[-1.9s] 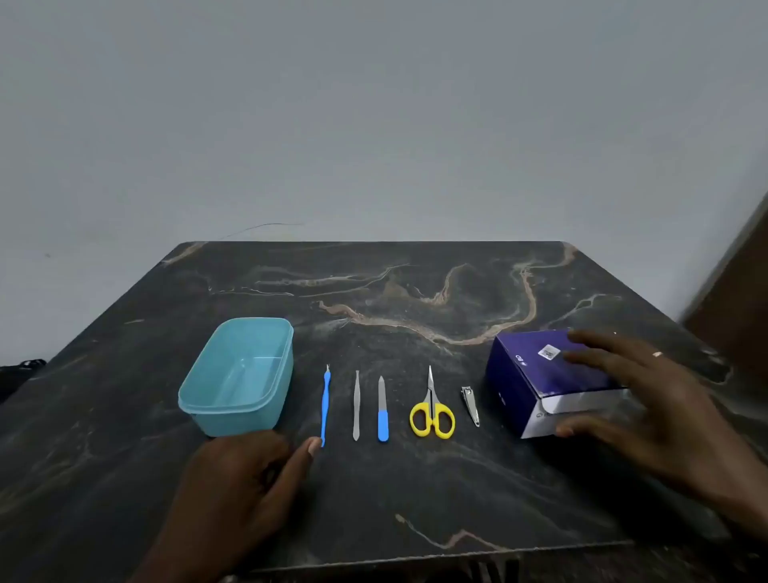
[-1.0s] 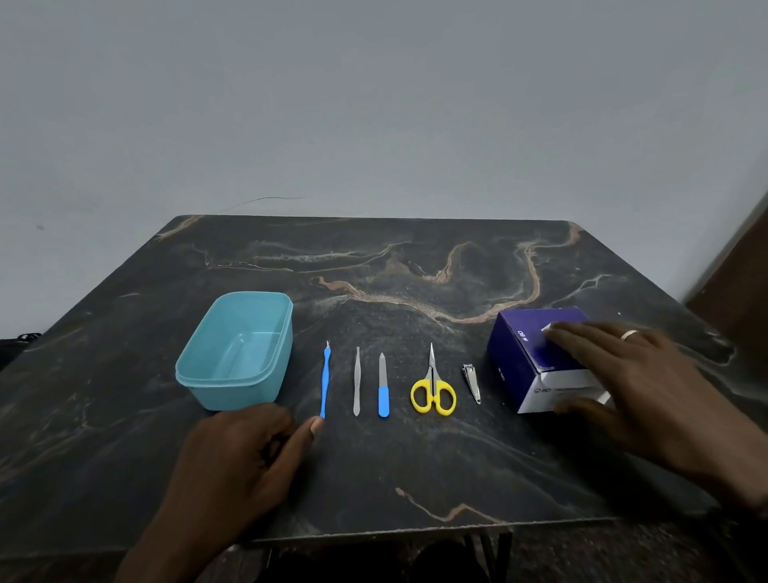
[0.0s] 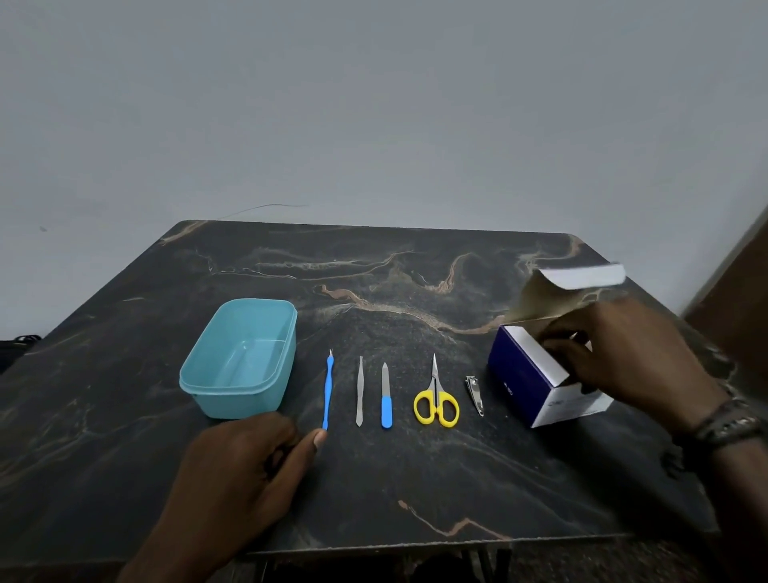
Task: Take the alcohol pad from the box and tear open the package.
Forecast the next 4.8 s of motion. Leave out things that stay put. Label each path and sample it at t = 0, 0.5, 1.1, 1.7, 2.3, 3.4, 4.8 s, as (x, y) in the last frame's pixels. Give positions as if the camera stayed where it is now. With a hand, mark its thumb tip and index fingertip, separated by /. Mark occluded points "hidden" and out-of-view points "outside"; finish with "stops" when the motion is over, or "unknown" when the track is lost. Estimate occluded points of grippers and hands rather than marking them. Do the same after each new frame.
small printed alcohol pad packet: hidden hidden hidden (574, 348) (366, 403) (336, 387) (341, 390)
left hand: (320, 439)/(274, 471) (323, 439)/(277, 469) (323, 438)/(270, 469) (322, 431)/(279, 463) (329, 400)/(348, 392) (321, 398)/(314, 371) (328, 404)/(319, 382)
right hand: (557, 336)/(546, 347) (567, 373)/(526, 358) (562, 358)/(558, 353) (578, 342)/(569, 299) (362, 377)/(358, 377) (371, 374)/(365, 375) (367, 386)/(364, 394)

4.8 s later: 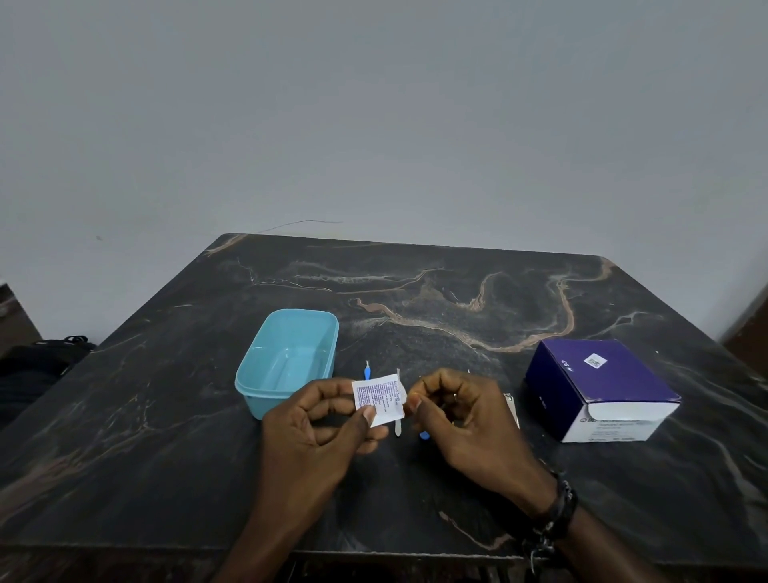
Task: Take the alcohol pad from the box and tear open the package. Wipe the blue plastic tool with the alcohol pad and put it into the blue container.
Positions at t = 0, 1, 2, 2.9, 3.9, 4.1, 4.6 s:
small printed alcohol pad packet: (379, 400) (378, 394) (490, 331) stops
white alcohol pad: hidden hidden (526, 337) (430, 333) (463, 305) (467, 307) (465, 314)
blue plastic cuticle tool: (367, 373) (367, 373) (367, 373) (388, 373) (448, 336) (451, 341) (451, 345)
left hand: (374, 412)/(365, 390) (373, 403)/(368, 392) (364, 407)/(364, 417) (389, 380)/(380, 388) (444, 352)/(446, 350) (445, 357)/(447, 354) (447, 359)/(454, 354)
right hand: (410, 397)/(408, 404) (409, 390)/(398, 396) (513, 319)/(503, 312) (432, 329)/(427, 326) (482, 310)/(466, 300) (475, 312)/(475, 299) (472, 317)/(456, 313)

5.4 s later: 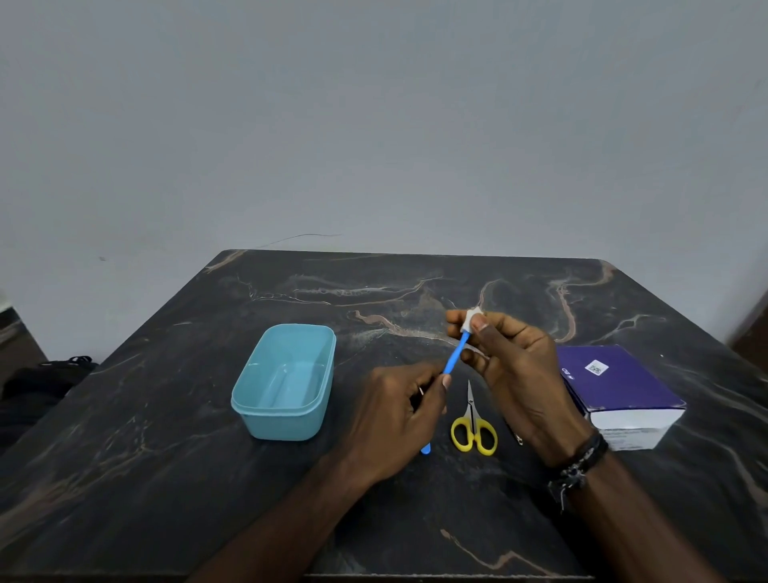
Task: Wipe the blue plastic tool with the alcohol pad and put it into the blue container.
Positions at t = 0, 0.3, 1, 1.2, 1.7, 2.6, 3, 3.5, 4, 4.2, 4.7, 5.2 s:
white alcohol pad: (473, 319) (468, 318) (462, 325) (464, 323) (464, 326) (459, 331) (425, 367) (419, 376) (416, 379) (413, 394) (415, 394) (420, 390)
blue plastic cuticle tool: (452, 362) (451, 362) (448, 364) (449, 365) (449, 365) (422, 345) (393, 340) (398, 344) (411, 358) (409, 359) (409, 359) (414, 364)
left hand: (444, 373)/(448, 390) (444, 375)/(452, 382) (443, 374)/(453, 372) (445, 376)/(453, 372) (445, 377)/(448, 384) (413, 335)/(417, 345) (383, 322)/(392, 347) (394, 328)/(396, 361) (406, 333)/(410, 354) (405, 334)/(410, 354) (405, 334)/(407, 361) (410, 338)/(410, 365)
right hand: (475, 322)/(458, 320) (472, 324)/(454, 319) (466, 327)/(449, 323) (468, 325)/(452, 323) (466, 327)/(452, 328) (459, 335)/(448, 337) (427, 365)/(417, 372) (422, 372)/(409, 376) (419, 379)/(408, 389) (415, 392)/(407, 402) (416, 388)/(404, 401) (417, 383)/(408, 398)

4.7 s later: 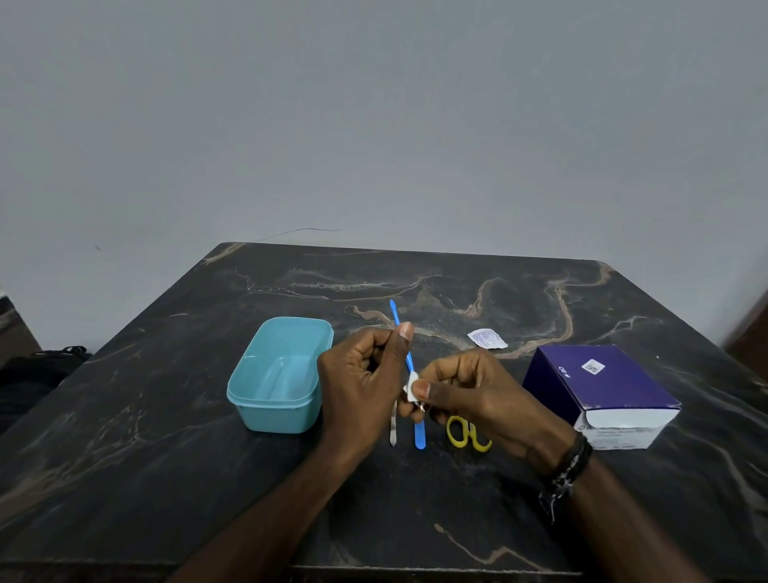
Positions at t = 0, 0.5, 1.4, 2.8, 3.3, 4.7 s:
white alcohol pad: (412, 388) (417, 384) (415, 388) (456, 327) (472, 317) (434, 352)
blue plastic cuticle tool: (407, 353) (412, 359) (416, 368) (452, 339) (457, 344) (406, 332)
left hand: (403, 328)/(405, 355) (408, 333)/(408, 360) (413, 335)/(400, 374) (440, 365)/(439, 377) (439, 369)/(435, 382) (373, 312)/(380, 329)
right hand: (413, 383)/(401, 395) (414, 377)/(405, 393) (412, 385)/(405, 400) (455, 330)/(440, 329) (475, 323)/(459, 320) (428, 353)/(424, 359)

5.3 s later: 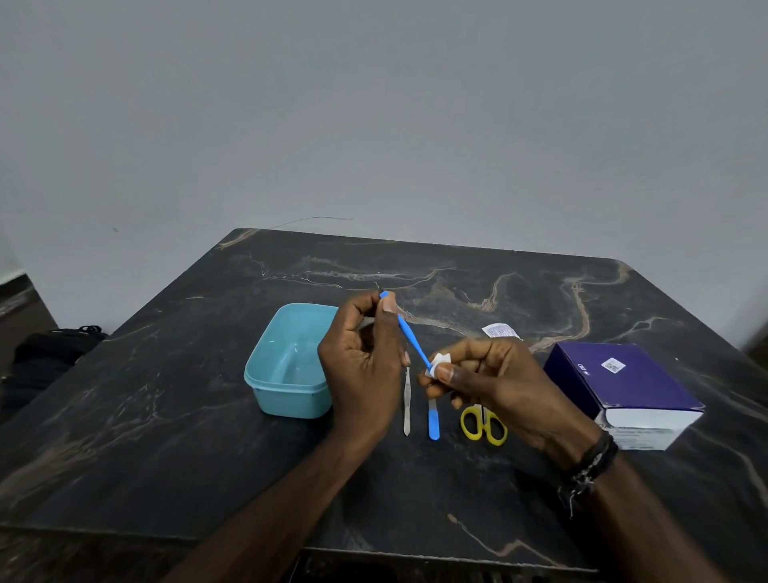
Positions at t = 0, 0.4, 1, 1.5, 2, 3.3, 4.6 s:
white alcohol pad: (439, 364) (437, 361) (442, 354) (445, 356) (436, 374) (482, 315) (484, 316)
blue plastic cuticle tool: (409, 334) (430, 347) (441, 364) (441, 372) (435, 361) (468, 333) (304, 356)
left hand: (385, 299)/(395, 306) (415, 311)/(425, 313) (431, 321)/(437, 325) (439, 328)/(444, 332) (424, 319)/(429, 327) (455, 348)/(456, 349) (321, 330)/(308, 327)
right hand: (439, 368)/(430, 366) (429, 363)/(424, 374) (438, 356)/(424, 366) (437, 357)/(428, 369) (433, 372)/(423, 384) (486, 314)/(466, 317) (490, 320)/(469, 316)

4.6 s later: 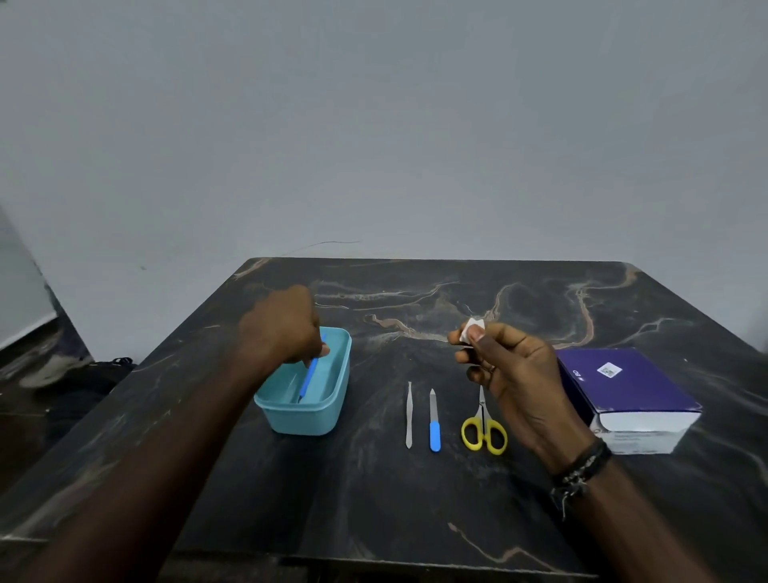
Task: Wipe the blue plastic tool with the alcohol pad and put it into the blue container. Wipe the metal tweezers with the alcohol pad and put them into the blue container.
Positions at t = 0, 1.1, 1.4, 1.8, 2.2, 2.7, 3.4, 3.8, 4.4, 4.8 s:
white alcohol pad: (472, 329) (468, 331) (468, 330) (471, 332) (465, 335) (472, 332) (464, 340) (465, 337) (475, 331) (458, 346)
blue plastic cuticle tool: (308, 376) (326, 386) stops
metal tweezers: (409, 415) (430, 365) (435, 353) (445, 332) (443, 343) (449, 346) (453, 354) (450, 353) (449, 363) (443, 358)
left hand: (324, 351)/(311, 349) (419, 404)/(409, 380) (437, 351)/(425, 371) (455, 345)/(446, 331) (456, 361)/(448, 341) (457, 367)/(450, 348) (452, 367)/(453, 359) (449, 364)/(453, 358) (452, 370)/(455, 363) (448, 365)/(450, 359)
right hand: (476, 333)/(459, 331) (473, 332)/(463, 326) (473, 332)/(463, 325) (475, 333)/(469, 325) (468, 338)/(463, 329) (474, 334)/(469, 327) (470, 341)/(455, 337) (467, 341)/(456, 345) (475, 337)/(468, 336) (462, 350)/(455, 357)

